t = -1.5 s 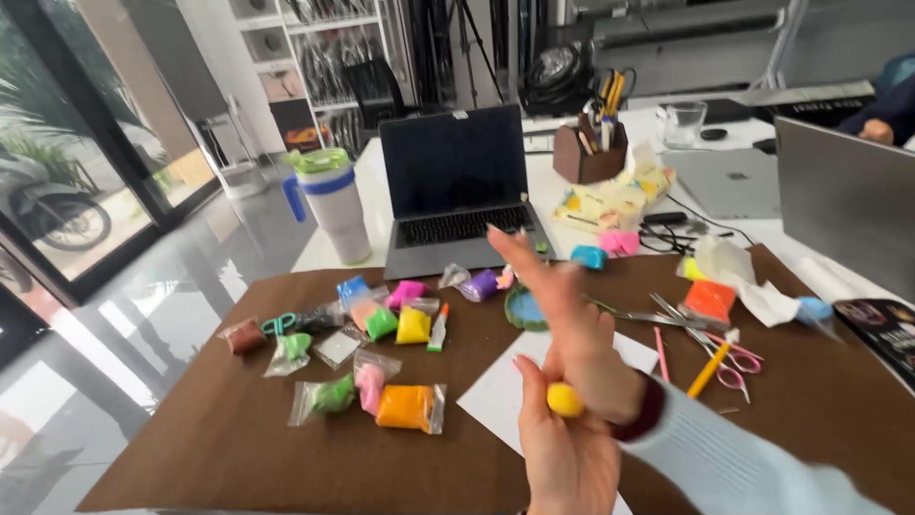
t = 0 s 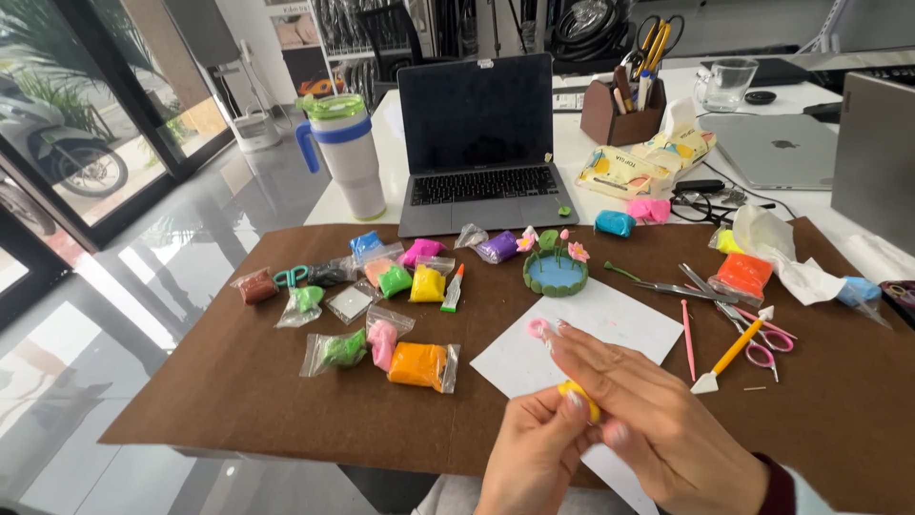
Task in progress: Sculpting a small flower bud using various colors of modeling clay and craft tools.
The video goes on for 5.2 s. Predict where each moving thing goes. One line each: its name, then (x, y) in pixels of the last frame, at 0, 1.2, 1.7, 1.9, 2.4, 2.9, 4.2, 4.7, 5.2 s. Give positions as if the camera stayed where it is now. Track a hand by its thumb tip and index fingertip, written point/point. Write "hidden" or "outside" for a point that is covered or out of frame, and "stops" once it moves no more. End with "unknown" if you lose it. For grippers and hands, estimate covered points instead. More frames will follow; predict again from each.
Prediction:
small lump of yellow clay: (579, 399) (594, 413) (598, 405) (600, 401) (628, 392) (608, 392) (594, 234) (598, 232) (567, 230)
left hand: (582, 397)/(610, 408) (596, 408)/(582, 456) (582, 392)/(623, 447) (594, 388)/(603, 444) (623, 411)/(607, 446) (597, 378)/(590, 426) (595, 247)/(571, 233) (591, 244)/(598, 225) (561, 214)/(573, 246)
right hand: (608, 422)/(550, 348) (594, 458)/(570, 379) (626, 409)/(580, 386) (619, 407)/(574, 377) (630, 378)/(618, 385) (598, 420)/(594, 346) (591, 223)/(574, 192) (580, 240)/(583, 183) (572, 232)/(569, 231)

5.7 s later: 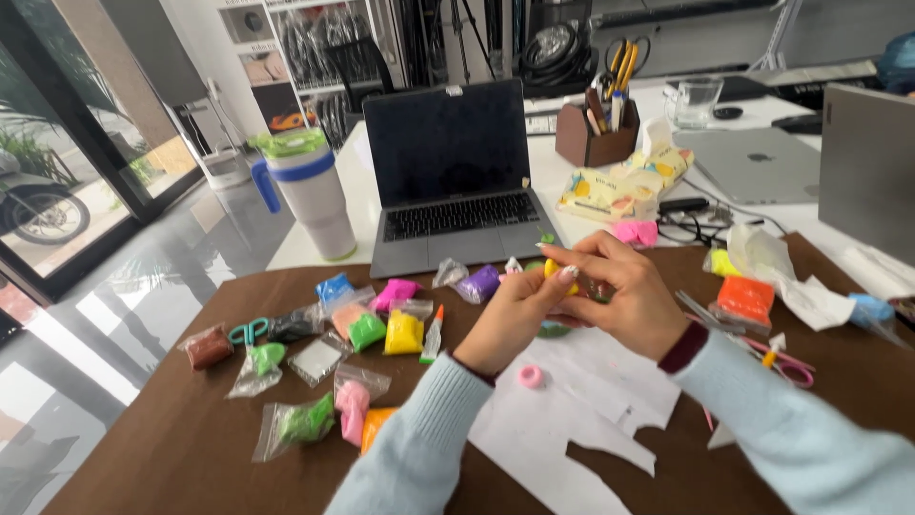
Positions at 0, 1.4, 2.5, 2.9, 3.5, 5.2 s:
left hand: (572, 266)/(585, 289) (527, 240)/(601, 265) (496, 224)/(557, 195) (434, 297)/(507, 232) (463, 368)/(522, 279) (436, 450)/(513, 366)
right hand: (550, 301)/(546, 249) (560, 301)/(556, 262) (493, 308)/(476, 210) (484, 321)/(472, 217) (482, 411)/(450, 259) outside/(382, 445)

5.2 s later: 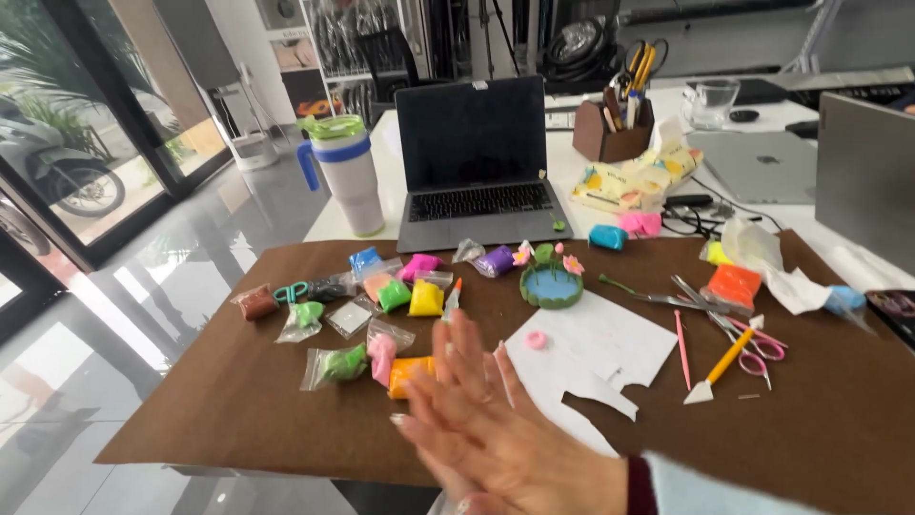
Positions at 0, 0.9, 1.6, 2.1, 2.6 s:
small lump of yellow clay: hidden hidden (547, 421) (592, 403) (589, 380)
left hand: (453, 351)/(513, 294) (439, 371)/(484, 307) (489, 359)/(553, 320) (597, 408)/(605, 397) (562, 362)/(600, 376)
right hand: (460, 405)/(418, 329) (491, 355)/(462, 273) (561, 429)/(528, 404) (598, 425)/(566, 373) (594, 399)/(575, 357)

